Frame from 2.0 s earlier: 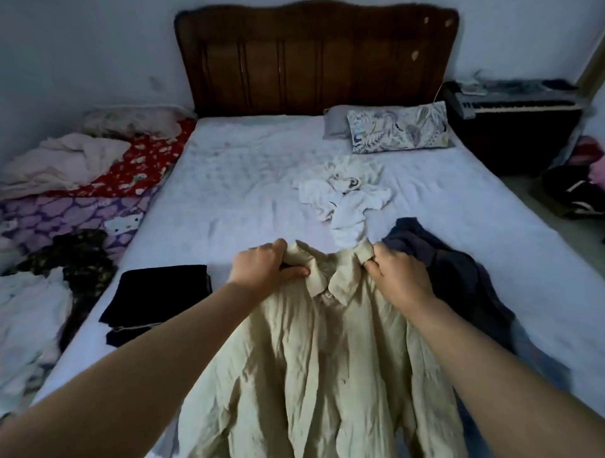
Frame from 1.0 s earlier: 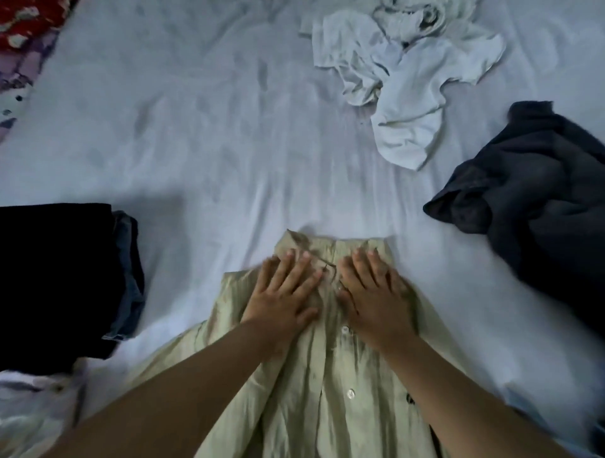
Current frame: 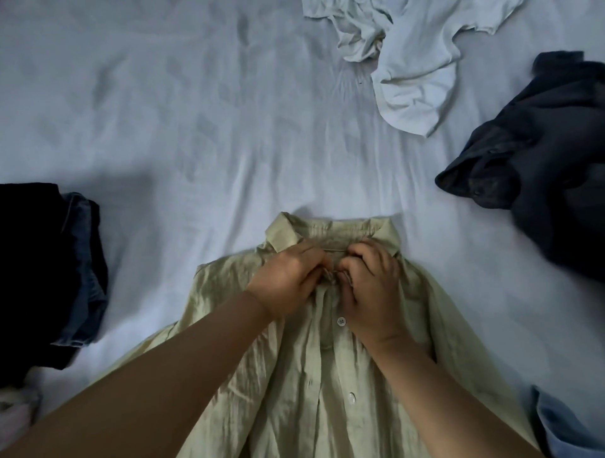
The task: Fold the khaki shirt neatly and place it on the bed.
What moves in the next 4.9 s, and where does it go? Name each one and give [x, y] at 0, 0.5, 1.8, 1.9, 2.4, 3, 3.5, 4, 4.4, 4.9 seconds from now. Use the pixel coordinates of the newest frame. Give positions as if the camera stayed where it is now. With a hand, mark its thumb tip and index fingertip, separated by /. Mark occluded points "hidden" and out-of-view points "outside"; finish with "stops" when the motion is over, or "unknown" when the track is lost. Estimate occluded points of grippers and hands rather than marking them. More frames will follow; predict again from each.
left hand: [322, 270]/[328, 272] [327, 269]/[334, 264] [331, 265]/[332, 264] [334, 264]/[333, 265] [331, 264]/[329, 268] [330, 263]/[327, 268] [331, 259]/[323, 270] [330, 267]/[322, 269] [330, 266]/[325, 270] [340, 350]/[329, 318]
right hand: [344, 268]/[340, 271] [344, 268]/[340, 269] [341, 275]/[343, 264] [343, 273]/[343, 265] [345, 273]/[343, 273] [342, 268]/[340, 267] [344, 275]/[344, 273] [344, 272]/[344, 267] [347, 277]/[339, 269] [345, 332]/[342, 315]

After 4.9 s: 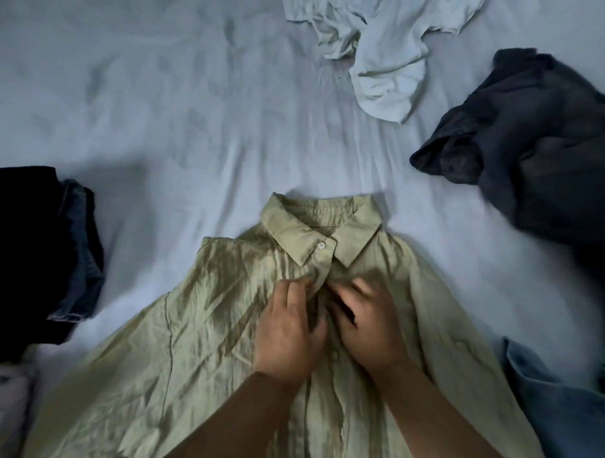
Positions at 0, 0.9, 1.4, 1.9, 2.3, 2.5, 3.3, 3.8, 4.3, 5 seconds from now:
left hand: [327, 310]/[316, 283] [319, 291]/[321, 293] [318, 296]/[329, 296] [329, 296]/[327, 295] [326, 300]/[322, 300] [326, 299]/[319, 298] [325, 295]/[317, 296] [321, 299]/[324, 297] [324, 300]/[325, 299] [329, 283]/[323, 298]
right hand: [332, 298]/[329, 285] [336, 295]/[330, 291] [337, 296]/[334, 288] [338, 296]/[337, 283] [334, 297]/[327, 293] [331, 300]/[326, 288] [329, 295]/[322, 289] [331, 295]/[337, 307] [328, 292]/[331, 304] [336, 296]/[336, 303]

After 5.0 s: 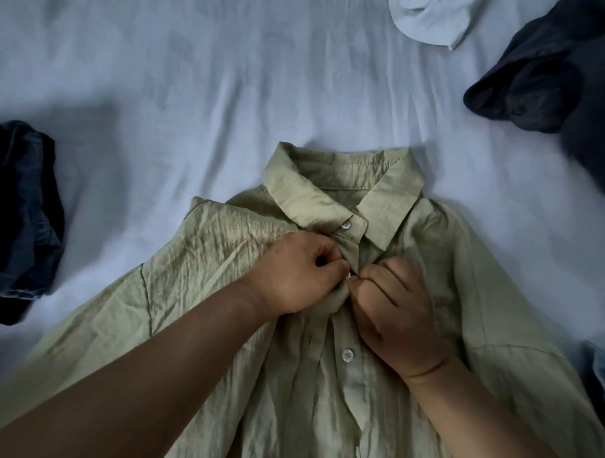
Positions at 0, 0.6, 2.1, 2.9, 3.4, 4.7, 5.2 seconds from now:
khaki button-up shirt: [338, 356] [338, 363] [332, 389] [334, 396] [333, 395] [336, 396] [341, 395]
left hand: [346, 262]/[338, 280] [319, 283]/[323, 265] [329, 378]/[340, 369] [334, 377]/[332, 376] [327, 381]/[332, 372] [330, 392]/[341, 381] [340, 384]/[339, 378]
right hand: [355, 278]/[356, 288] [383, 299]/[375, 293] [342, 376]/[331, 371] [339, 382]/[330, 362] [340, 380]/[327, 355] [347, 387]/[330, 356] [347, 377]/[334, 348]

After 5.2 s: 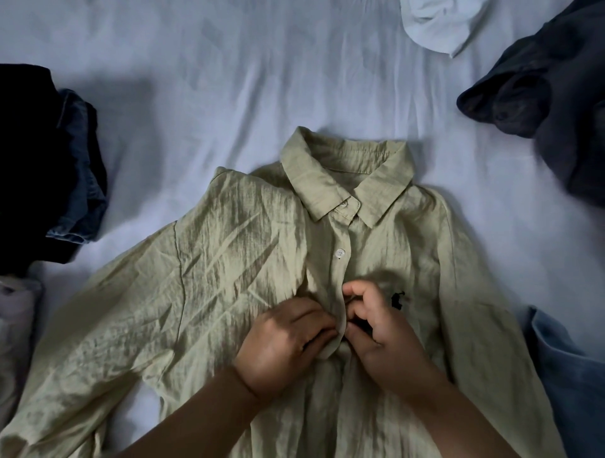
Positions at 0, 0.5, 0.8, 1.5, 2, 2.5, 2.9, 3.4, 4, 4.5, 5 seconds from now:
khaki button-up shirt: [336, 332] [340, 329] [338, 325] [340, 325] [339, 323] [334, 326] [332, 327] [338, 326] [337, 326] [331, 342] [327, 385]
left hand: [335, 324]/[334, 322] [342, 320]/[337, 315] [332, 316]/[339, 312] [340, 316]/[342, 312] [346, 319]/[339, 313] [340, 316]/[324, 327] [320, 318]/[334, 328] [341, 326]/[334, 328] [337, 320]/[336, 329] [323, 443]/[308, 409] outside
right hand: [341, 321]/[333, 295] [339, 317]/[341, 293] [342, 318]/[344, 291] [341, 316]/[344, 292] [333, 317]/[346, 290] [331, 321]/[341, 296] [331, 321]/[343, 296] [339, 323]/[343, 294] [339, 321]/[344, 288] [322, 433]/[335, 411] [348, 456]/[354, 447]

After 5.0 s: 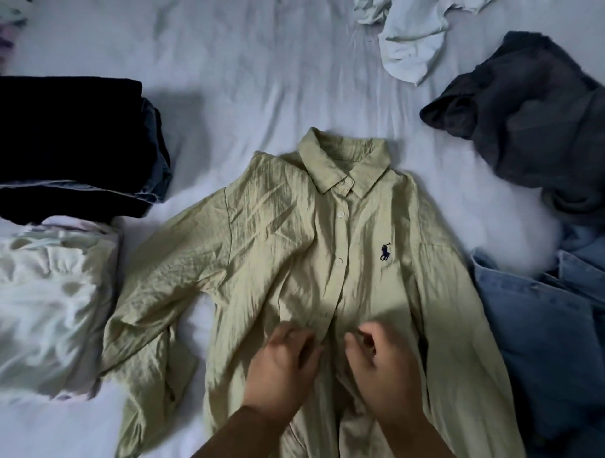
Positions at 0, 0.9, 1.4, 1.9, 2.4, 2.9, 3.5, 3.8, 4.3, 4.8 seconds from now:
khaki button-up shirt: [334, 288] [333, 296] [326, 305] [327, 307] [331, 307] [330, 307] [323, 331] [322, 346] [322, 339] [322, 353]
left hand: [327, 348]/[321, 344] [325, 319]/[322, 320] [321, 320]/[325, 318] [327, 320]/[325, 318] [327, 321]/[325, 321] [326, 316]/[327, 319] [305, 345]/[293, 352] [312, 363]/[286, 363] [317, 373]/[308, 375] [301, 384]/[322, 393]
right hand: [349, 331]/[352, 332] [339, 316]/[334, 313] [328, 317]/[325, 320] [328, 318]/[326, 317] [329, 319]/[335, 308] [336, 311]/[338, 321] [334, 372]/[332, 373] [323, 366]/[323, 373] [314, 365]/[314, 375] [317, 366]/[312, 376]

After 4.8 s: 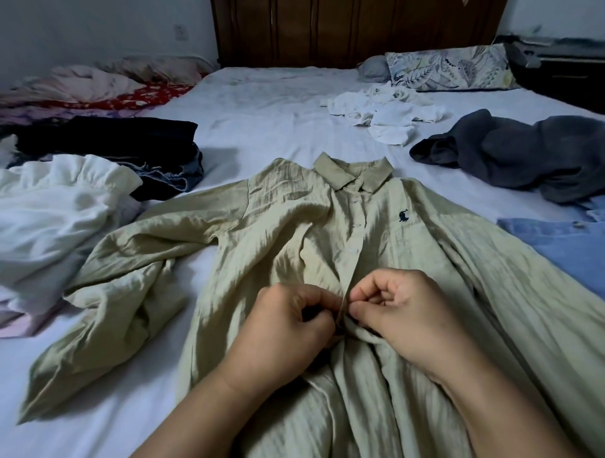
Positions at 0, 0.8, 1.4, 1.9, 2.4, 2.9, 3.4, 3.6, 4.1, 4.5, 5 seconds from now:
khaki button-up shirt: [352, 257] [353, 262] [355, 264] [355, 262] [353, 262] [354, 264] [348, 269] [356, 276] [376, 302] [389, 310] [385, 307]
left hand: [327, 313]/[357, 313] [343, 309]/[341, 322] [361, 311]/[357, 308] [337, 299]/[348, 309] [346, 306]/[343, 316] [352, 311]/[351, 310] [342, 299]/[337, 314] [343, 326]/[324, 313] [271, 453]/[323, 388] outside/[307, 433] [325, 414]/[330, 417]
right hand: [346, 306]/[341, 295] [349, 304]/[352, 295] [363, 308]/[355, 279] [349, 302]/[356, 267] [346, 302]/[354, 270] [355, 297]/[361, 271] [350, 286]/[336, 254] [378, 319]/[399, 323] [409, 398]/[427, 423] [402, 431]/[412, 411] [367, 456]/[383, 432]

